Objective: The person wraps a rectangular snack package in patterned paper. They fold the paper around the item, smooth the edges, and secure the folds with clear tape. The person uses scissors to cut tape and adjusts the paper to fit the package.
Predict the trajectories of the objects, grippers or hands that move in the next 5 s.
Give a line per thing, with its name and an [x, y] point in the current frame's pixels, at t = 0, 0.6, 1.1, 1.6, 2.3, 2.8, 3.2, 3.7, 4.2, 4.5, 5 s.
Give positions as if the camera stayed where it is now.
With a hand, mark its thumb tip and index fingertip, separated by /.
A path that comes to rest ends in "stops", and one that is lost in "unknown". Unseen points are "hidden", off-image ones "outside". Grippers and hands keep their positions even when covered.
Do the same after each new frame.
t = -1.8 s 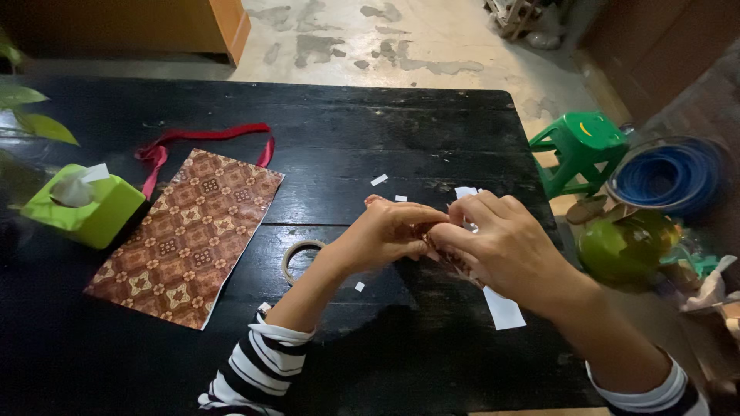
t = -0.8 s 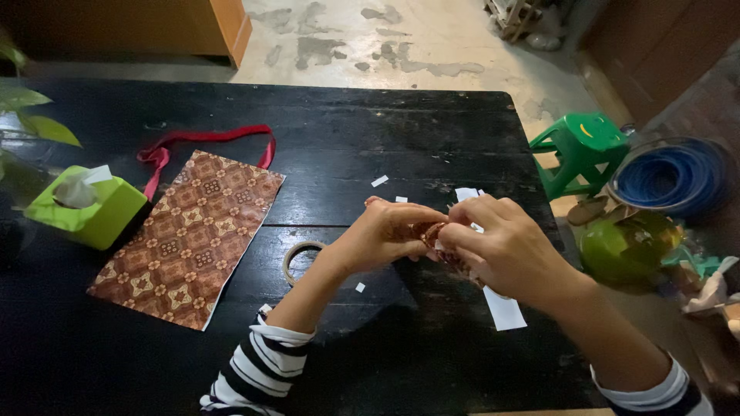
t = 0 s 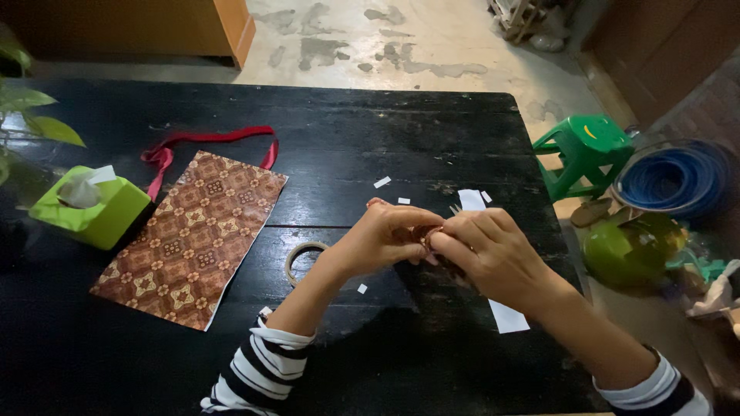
snack package wrapped in brown patterned paper: [421, 236] [412, 231] [401, 232] [402, 234] [406, 233] [405, 236] [408, 238] [408, 226] [413, 270] stops
left hand: [428, 249]/[446, 224] [397, 236]/[411, 208] [380, 240]/[397, 212] [385, 240]/[404, 213] [393, 245]/[410, 214] [386, 245]/[407, 216] [393, 251]/[410, 220] [397, 248]/[390, 220] [386, 287]/[431, 205] [413, 279]/[434, 242] [416, 281]/[437, 243]
right hand: [444, 256]/[433, 239] [497, 212]/[495, 206] [473, 247]/[474, 234] [454, 262]/[430, 254] [458, 260]/[431, 257] [455, 276]/[447, 263] [438, 269]/[445, 246] [433, 281]/[458, 204] [449, 268]/[433, 250] [468, 256]/[458, 229] [463, 269]/[457, 255]

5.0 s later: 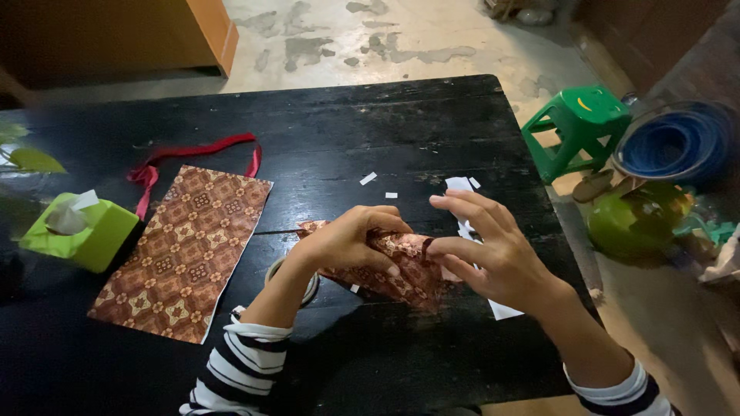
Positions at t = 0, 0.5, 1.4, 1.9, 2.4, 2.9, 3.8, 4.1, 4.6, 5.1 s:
right hand: [439, 261]/[430, 248] [440, 267]/[432, 253] [434, 262]/[435, 249] [431, 259]/[427, 244] [436, 263]/[438, 255] [448, 264]/[447, 256] [436, 260]/[435, 249] [429, 264]/[426, 252] stops

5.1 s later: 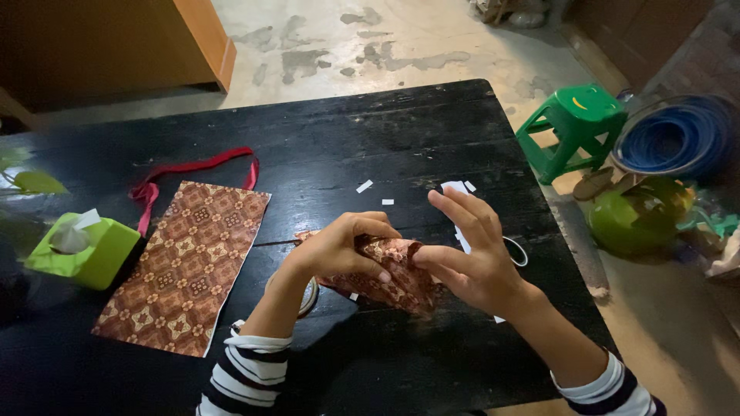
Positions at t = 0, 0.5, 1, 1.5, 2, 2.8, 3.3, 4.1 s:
snack package wrapped in brown patterned paper: [384, 266] [385, 265] [385, 265] [385, 263] [383, 260] [382, 245] stops
left hand: [385, 283]/[402, 246] [386, 282]/[403, 246] [387, 280]/[404, 241] [389, 280]/[403, 239] [384, 274]/[398, 237] [383, 262]/[393, 225] [389, 273]/[399, 236] [390, 272]/[400, 236]
right hand: [418, 267]/[418, 257] [421, 268]/[420, 255] [421, 263]/[423, 254] [420, 261]/[424, 254] [425, 283]/[411, 256] [418, 251]/[411, 239] [423, 250]/[411, 246] [423, 253]/[415, 246]

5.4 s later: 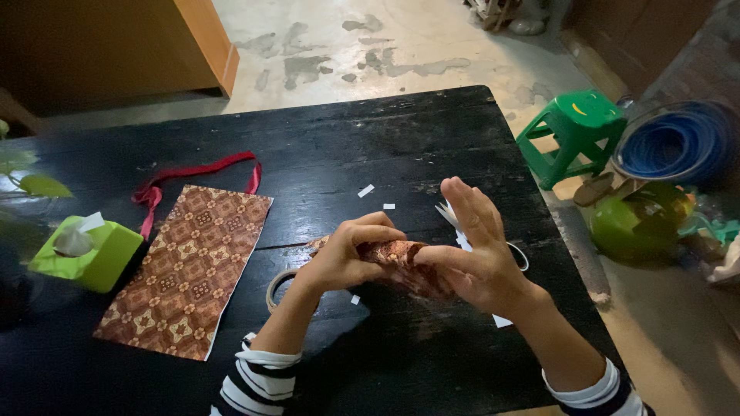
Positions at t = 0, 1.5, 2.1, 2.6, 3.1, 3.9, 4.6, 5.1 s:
snack package wrapped in brown patterned paper: [392, 259] [398, 255] [389, 235] [384, 234] [385, 236] [375, 232] [398, 249] [399, 248]
left hand: [394, 279]/[408, 244] [406, 276]/[413, 239] [403, 251]/[409, 227] [401, 251]/[414, 228] [405, 253]/[409, 230] [391, 248]/[404, 228] [405, 264]/[405, 233] [409, 265]/[406, 232]
right hand: [426, 261]/[417, 257] [434, 263]/[433, 251] [440, 262]/[444, 253] [442, 262]/[442, 250] [441, 261]/[435, 247] [430, 259]/[424, 239] [438, 258]/[431, 262] [433, 257]/[429, 254]

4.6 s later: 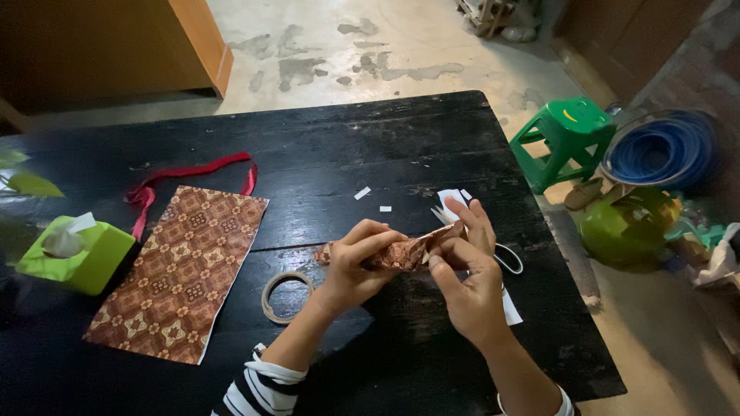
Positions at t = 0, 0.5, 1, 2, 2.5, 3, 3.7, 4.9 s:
snack package wrapped in brown patterned paper: [395, 252] [397, 252] [398, 253] [399, 255] [399, 255] [397, 255] [397, 253] [398, 236]
left hand: [402, 267]/[402, 236] [407, 268]/[403, 235] [407, 269]/[404, 235] [410, 273]/[407, 237] [409, 272]/[406, 238] [407, 272]/[406, 237] [408, 271]/[405, 235] [391, 258]/[377, 221]
right hand: [436, 261]/[429, 265] [431, 260]/[427, 257] [425, 269]/[428, 254] [432, 269]/[429, 254] [427, 264]/[428, 250] [434, 258]/[433, 251] [426, 266]/[433, 257] [466, 239]/[470, 216]

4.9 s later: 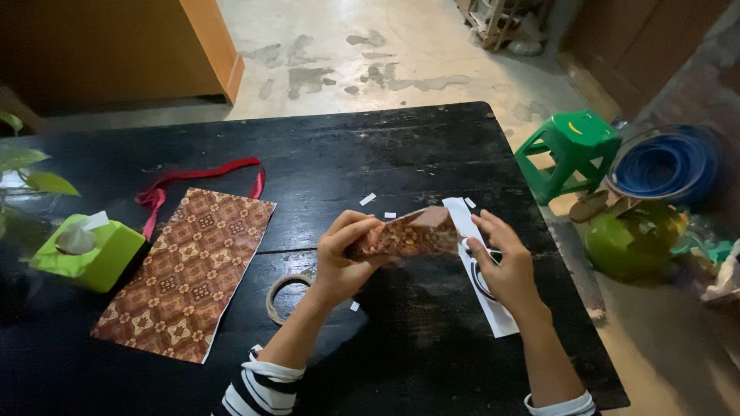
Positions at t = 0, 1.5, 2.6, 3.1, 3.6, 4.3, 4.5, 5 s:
snack package wrapped in brown patterned paper: [405, 237] [381, 257] [367, 171] [379, 263] [366, 270] [359, 249] [353, 247] [351, 253]
left hand: [398, 258]/[385, 222] [349, 201]/[364, 204] [300, 189]/[321, 199] [372, 253]/[379, 245] [363, 253]/[384, 244] [381, 255]/[387, 231] [363, 315]/[363, 297] [302, 316]/[296, 296]
right hand: [472, 243]/[476, 220] [386, 227]/[397, 189] [393, 187]/[407, 190] [382, 343]/[378, 336] [450, 256]/[452, 236] [417, 279]/[412, 267] [414, 286]/[412, 267] [421, 318]/[408, 304]

